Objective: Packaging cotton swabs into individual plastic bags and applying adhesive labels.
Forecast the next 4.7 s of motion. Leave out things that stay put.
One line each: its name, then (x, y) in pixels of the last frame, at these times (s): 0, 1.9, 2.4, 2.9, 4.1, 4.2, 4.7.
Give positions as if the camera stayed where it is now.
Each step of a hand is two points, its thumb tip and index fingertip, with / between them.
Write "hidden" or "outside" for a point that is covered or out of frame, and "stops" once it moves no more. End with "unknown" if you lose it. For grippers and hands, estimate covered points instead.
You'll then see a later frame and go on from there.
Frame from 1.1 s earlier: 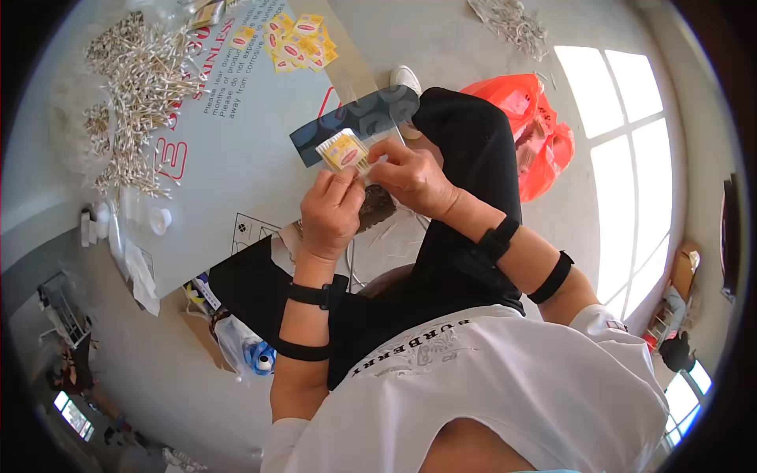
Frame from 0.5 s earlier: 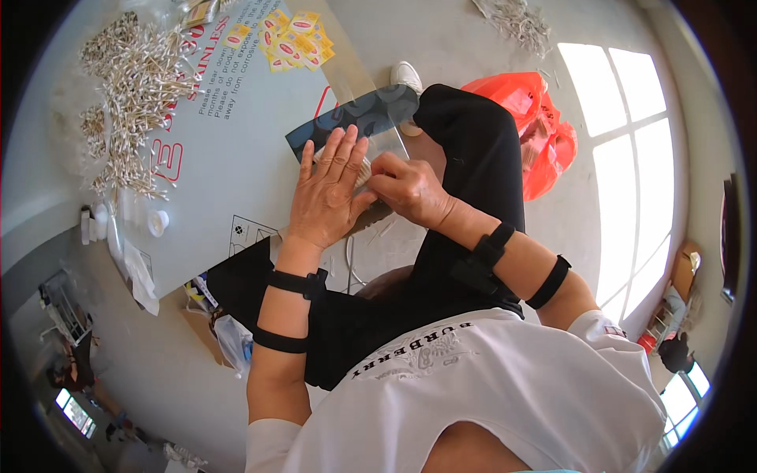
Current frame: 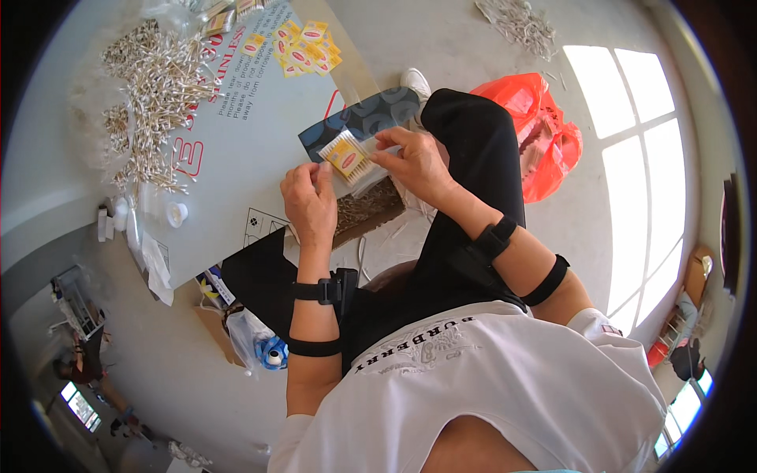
clear bag of cotton swabs with yellow label: (347, 157) (343, 238) (344, 235) (344, 235) (351, 225) stops
left hand: (326, 161)/(316, 170) (361, 235)/(341, 231) unknown
right hand: (376, 157)/(381, 142) (362, 244)/(344, 214) (359, 241)/(346, 212) (366, 239)/(350, 216) (356, 244)/(346, 212) (357, 241)/(349, 219) (354, 243)/(351, 226)

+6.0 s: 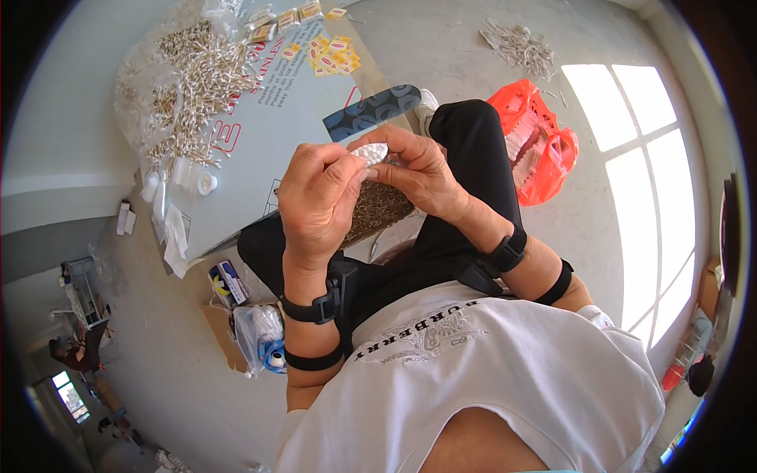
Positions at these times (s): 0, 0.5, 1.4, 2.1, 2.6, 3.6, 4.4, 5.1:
left hand: (362, 171)/(360, 158) (365, 168)/(356, 155) (364, 169)/(360, 157) (366, 169)/(364, 154) (366, 168)/(367, 151) (391, 169)/(370, 146) (366, 173)/(371, 164) (366, 172)/(369, 161)

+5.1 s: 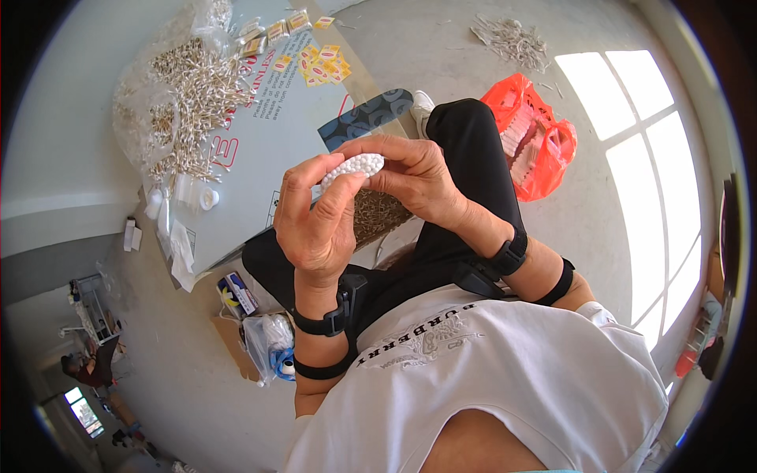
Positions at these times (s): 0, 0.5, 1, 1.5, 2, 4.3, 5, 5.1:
clear bag of cotton swabs with yellow label: (354, 169) (355, 178) (352, 182) (351, 181) (354, 181) (365, 181) stops
left hand: (358, 182)/(358, 171) (371, 180)/(350, 156) (372, 182)/(348, 161) (377, 181)/(352, 161) (374, 181)/(355, 163) (366, 177)/(359, 171) (381, 190)/(361, 163) (379, 189)/(361, 165)

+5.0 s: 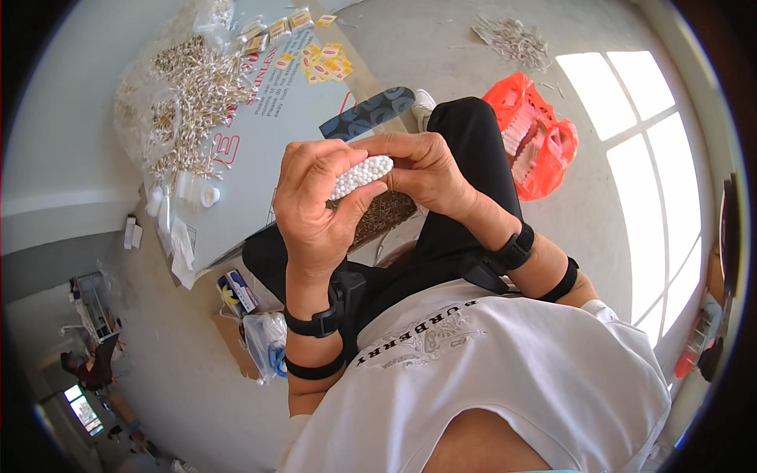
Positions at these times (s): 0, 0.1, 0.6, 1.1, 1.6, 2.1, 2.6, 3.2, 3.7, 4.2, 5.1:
clear bag of cotton swabs with yellow label: (361, 176) (366, 177) (377, 177) (369, 180) (366, 180) (372, 183) (369, 182) (364, 178) (365, 177) (369, 179) (373, 176)
left hand: (383, 186)/(362, 159) (380, 185)/(363, 161) (392, 181)/(376, 159) (383, 191)/(365, 164) (384, 195)/(359, 162) (362, 193)/(358, 181) (363, 187)/(357, 180) (374, 190)/(351, 166) (362, 189)/(353, 169) (357, 187)/(357, 173) (387, 179)/(375, 159)

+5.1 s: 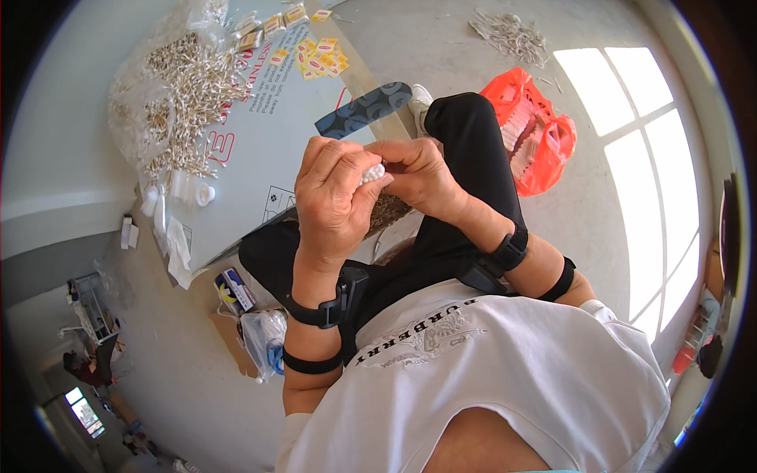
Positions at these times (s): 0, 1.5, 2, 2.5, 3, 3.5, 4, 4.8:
clear bag of cotton swabs with yellow label: (371, 174) (367, 159) (363, 157) (359, 156) (361, 156) (351, 144) (348, 141) (355, 146)
left hand: (386, 177)/(374, 157) (370, 105)/(355, 90) (386, 117)/(369, 90) (338, 119)/(333, 102) (361, 168)/(361, 141) (356, 153)/(348, 134) (353, 142)/(346, 135) (356, 144)/(350, 145)
right hand: (365, 184)/(353, 163) (376, 155)/(384, 166) (372, 170)/(371, 179) (374, 173)/(371, 178) (379, 155)/(375, 159) (365, 148)/(354, 131) (361, 142)/(355, 132) (364, 144)/(368, 138)

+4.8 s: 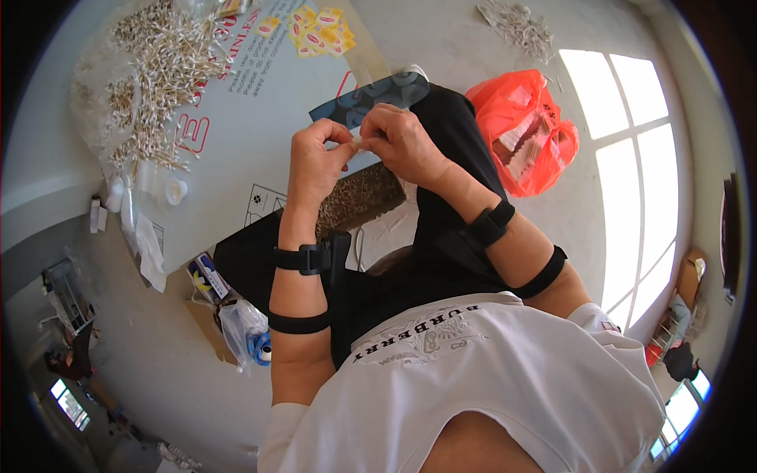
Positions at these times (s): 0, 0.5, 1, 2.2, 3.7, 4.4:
clear bag of cotton swabs with yellow label: (356, 144) (356, 149) (355, 151) (358, 156) (373, 164) (373, 163)
left hand: (358, 143)/(351, 143) (348, 151)/(348, 147) (348, 152)/(347, 150) (356, 164)/(352, 151) (362, 176)/(359, 177) (372, 174)/(370, 153)
right hand: (367, 142)/(373, 136) (372, 145)/(371, 140) (374, 147)/(380, 141) (374, 161)/(375, 148) (383, 173)/(388, 162) (382, 170)/(386, 158)

